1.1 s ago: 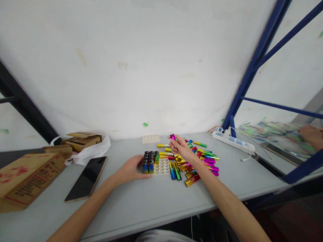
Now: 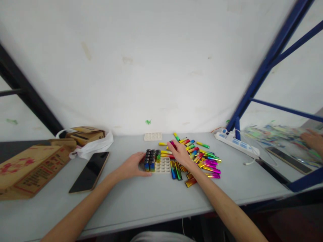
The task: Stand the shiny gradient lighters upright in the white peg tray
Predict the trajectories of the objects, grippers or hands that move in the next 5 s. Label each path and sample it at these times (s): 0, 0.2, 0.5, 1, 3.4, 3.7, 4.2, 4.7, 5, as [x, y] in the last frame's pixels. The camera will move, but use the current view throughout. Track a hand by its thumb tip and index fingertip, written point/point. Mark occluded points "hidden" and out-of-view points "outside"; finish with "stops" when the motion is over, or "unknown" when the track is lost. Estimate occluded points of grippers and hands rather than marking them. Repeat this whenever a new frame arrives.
pink gradient lighter: [173, 145] [168, 149] [162, 155] [158, 158] [158, 158] [158, 158] [158, 158] [158, 158] hidden
silver-gold gradient lighter: hidden hidden hidden hidden hidden [175, 144] [164, 158] [159, 162] [158, 162]
right hand: [167, 143]/[172, 150] [163, 150]/[168, 156] [159, 156]/[165, 161] [170, 147]/[174, 152] unknown

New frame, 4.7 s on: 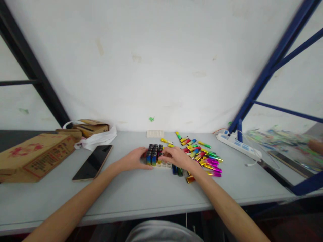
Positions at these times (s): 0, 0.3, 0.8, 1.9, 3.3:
green-gold gradient lighter: [178, 136] [178, 136] [178, 135] [179, 139] [162, 156]
right hand: [158, 159]/[163, 160] [173, 140]/[176, 147] [178, 136]/[180, 133] [174, 137]/[178, 145] [158, 160]/[163, 158]

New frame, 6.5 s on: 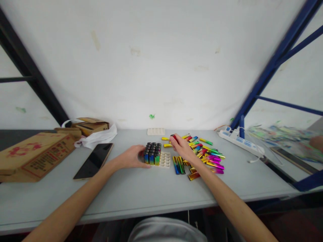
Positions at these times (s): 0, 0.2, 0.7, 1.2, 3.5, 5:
red-gold gradient lighter: [175, 138] [169, 145] [164, 149] stops
blue gradient lighter: [176, 165] [176, 165] [176, 165] [176, 165] [180, 135] [167, 149]
right hand: [170, 138]/[172, 144] [165, 143]/[168, 150] [163, 148]/[166, 150] [166, 154]/[166, 147] [175, 133]/[177, 141] [161, 150]/[169, 155]

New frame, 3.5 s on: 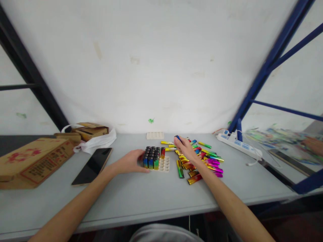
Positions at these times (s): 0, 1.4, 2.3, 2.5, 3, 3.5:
blue gradient lighter: [179, 139] [166, 153] [162, 155] stops
gold gradient lighter: [167, 143] [167, 143] [166, 143] [166, 145] [178, 144] [175, 145]
right hand: [174, 138]/[176, 145] [161, 154]/[168, 159] [170, 144]/[170, 144] [171, 145]/[170, 143] [173, 138]/[173, 135] [171, 139]/[170, 141]

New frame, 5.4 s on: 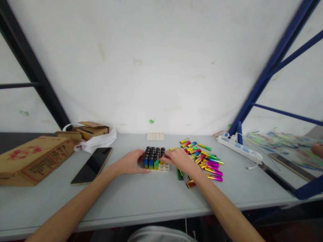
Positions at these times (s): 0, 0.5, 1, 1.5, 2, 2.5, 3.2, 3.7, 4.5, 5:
green-gold gradient lighter: [180, 173] [180, 173] [175, 156] [174, 152] [173, 149] [172, 150] [162, 160] stops
silver-gold gradient lighter: [169, 153] [169, 153] [169, 153] [169, 153] [169, 153] [169, 153] [168, 153] [168, 153] [172, 148] [173, 147]
right hand: [160, 159]/[167, 161] [177, 170]/[178, 165] [174, 157]/[172, 157] [170, 143]/[173, 150] [172, 142]/[174, 153] [170, 143]/[167, 149] [158, 163]/[164, 162] [169, 155]/[171, 154] [172, 142]/[171, 141] [171, 141]/[173, 152]

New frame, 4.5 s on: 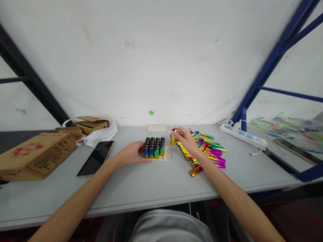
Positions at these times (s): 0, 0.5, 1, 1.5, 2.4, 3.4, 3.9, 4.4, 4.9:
silver-gold gradient lighter: [173, 138] [174, 137] [174, 137] [171, 139] [161, 153] stops
red-gold gradient lighter: hidden hidden [186, 131] [186, 131] [186, 131] [185, 131] [180, 134] [178, 135] hidden
right hand: [172, 132]/[172, 131] [171, 132]/[174, 142] [168, 136]/[177, 143] [168, 137]/[171, 143] [160, 154]/[167, 153] [186, 132]/[186, 133] [178, 128]/[179, 135] [176, 127]/[179, 138] unknown

